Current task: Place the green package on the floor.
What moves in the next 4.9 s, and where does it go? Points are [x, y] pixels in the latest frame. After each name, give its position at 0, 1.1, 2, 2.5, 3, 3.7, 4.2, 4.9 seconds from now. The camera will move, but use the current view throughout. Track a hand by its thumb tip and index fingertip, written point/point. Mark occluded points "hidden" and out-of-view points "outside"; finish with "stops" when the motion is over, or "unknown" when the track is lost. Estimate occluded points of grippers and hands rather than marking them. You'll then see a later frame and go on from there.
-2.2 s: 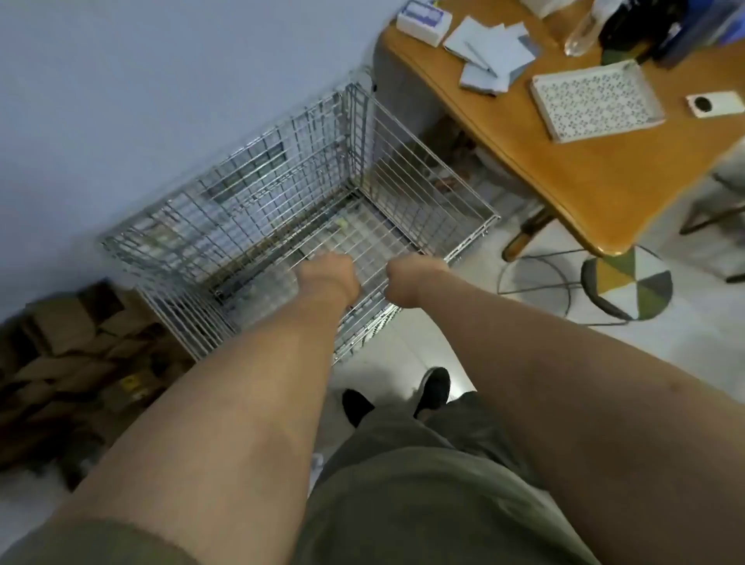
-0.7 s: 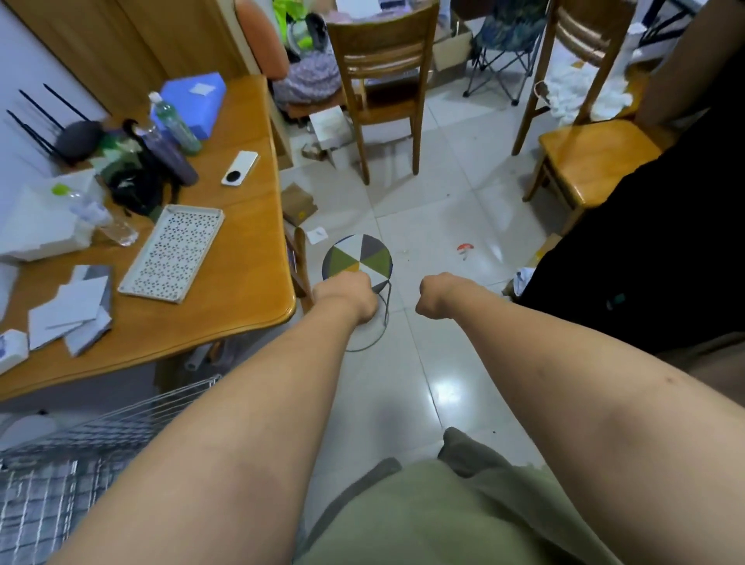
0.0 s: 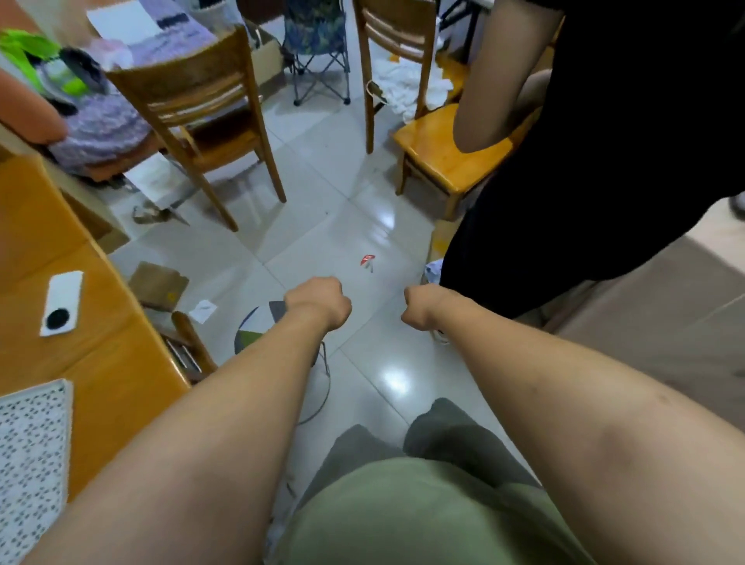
green plastic mailer package: hidden [561, 200] [561, 200] [561, 200] [561, 200] [563, 201] [569, 188] [626, 80]
left hand: [334, 297]/[331, 298] [406, 182]/[406, 176] [453, 138]/[457, 140] [497, 137]/[504, 136] [535, 155]/[538, 154] [553, 199]/[552, 175] [559, 182]/[563, 176] [618, 53]/[631, 59]
right hand: [412, 311]/[415, 311] [430, 208]/[441, 203] [465, 163]/[484, 163] [502, 157]/[520, 161] [560, 178]/[580, 184] [566, 205]/[597, 208] [566, 196]/[602, 203] [636, 73]/[687, 93]

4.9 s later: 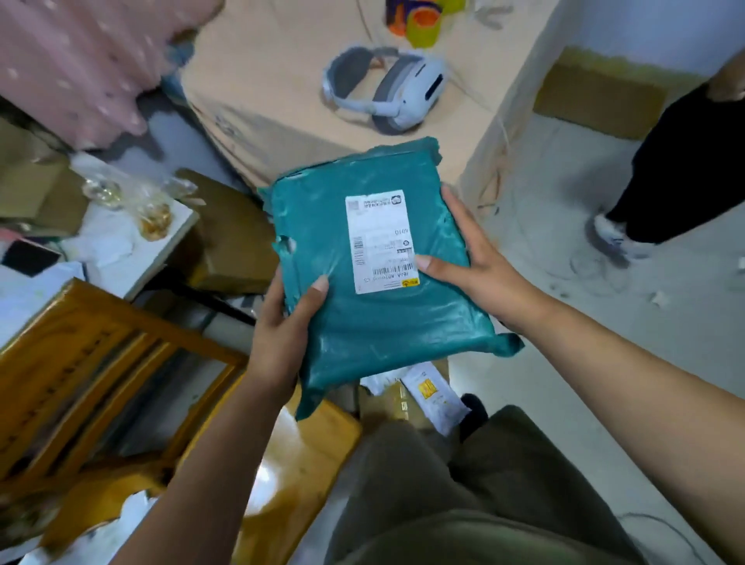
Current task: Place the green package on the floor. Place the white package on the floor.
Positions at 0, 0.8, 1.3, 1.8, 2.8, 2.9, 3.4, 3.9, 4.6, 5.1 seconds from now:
green plastic mailer package: [378, 266] outside outside outside outside outside outside outside outside outside
left hand: [324, 283]/[306, 258] outside outside outside outside outside outside outside outside outside
right hand: [417, 259]/[446, 185] outside outside outside outside outside outside outside outside outside

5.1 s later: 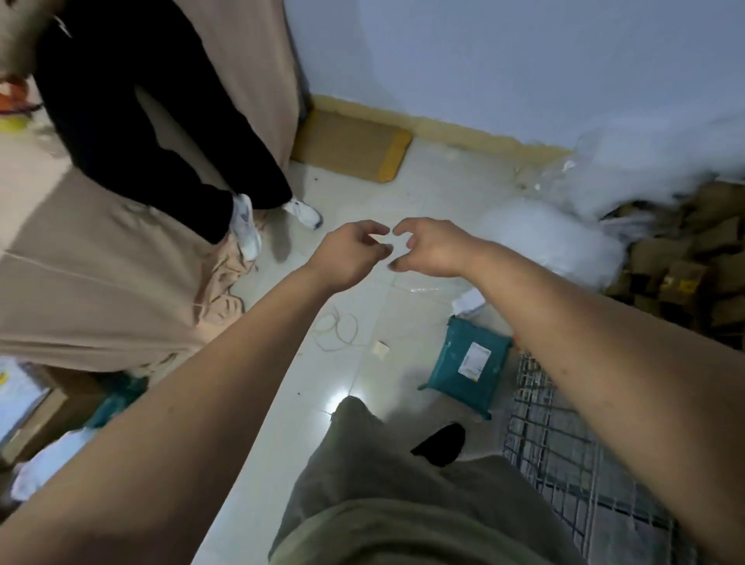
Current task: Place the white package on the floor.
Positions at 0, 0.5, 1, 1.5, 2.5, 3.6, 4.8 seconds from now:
large white mailer package with yellow sticker: [16, 394] [16, 394] [16, 394] [16, 394] [16, 394] [16, 394] outside
left hand: [390, 245]/[388, 230] [161, 360]/[165, 340] outside outside outside outside outside
right hand: [386, 265]/[392, 229] [185, 369]/[190, 320] outside outside outside outside outside

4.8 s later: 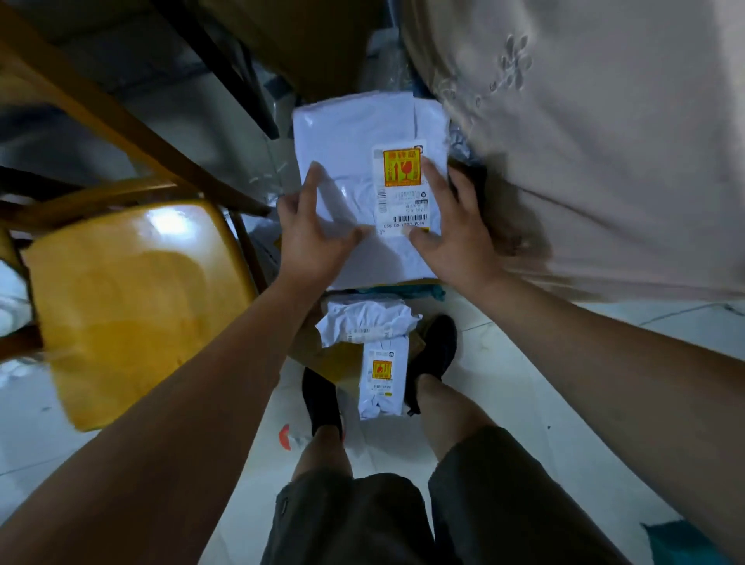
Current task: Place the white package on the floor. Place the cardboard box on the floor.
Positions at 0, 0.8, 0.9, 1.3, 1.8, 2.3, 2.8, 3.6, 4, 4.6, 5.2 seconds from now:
large white mailer package with yellow sticker: [370, 189] hidden hidden hidden hidden outside outside outside outside outside outside

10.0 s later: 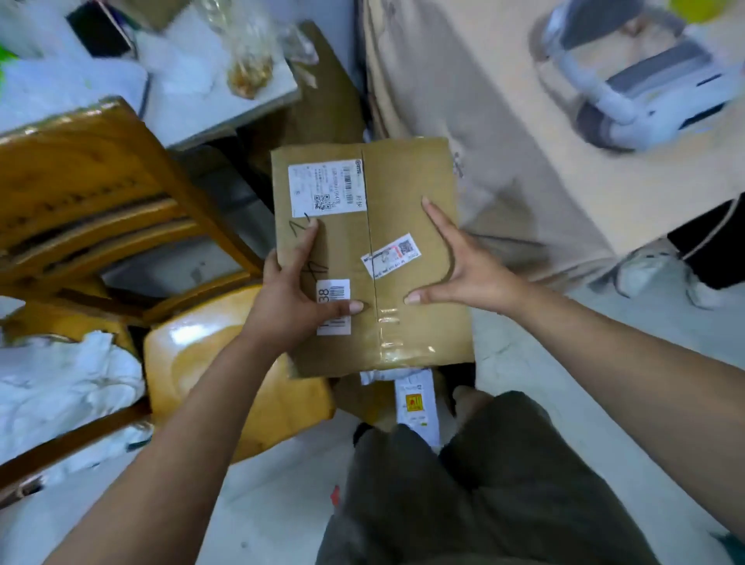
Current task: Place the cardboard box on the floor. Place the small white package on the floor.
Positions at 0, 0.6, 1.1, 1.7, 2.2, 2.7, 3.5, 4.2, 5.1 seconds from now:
brown cardboard box with labels: [372, 256] outside outside outside outside outside outside outside outside
left hand: [360, 308]/[311, 219] outside outside outside outside outside outside outside outside
right hand: [410, 301]/[426, 198] outside unknown

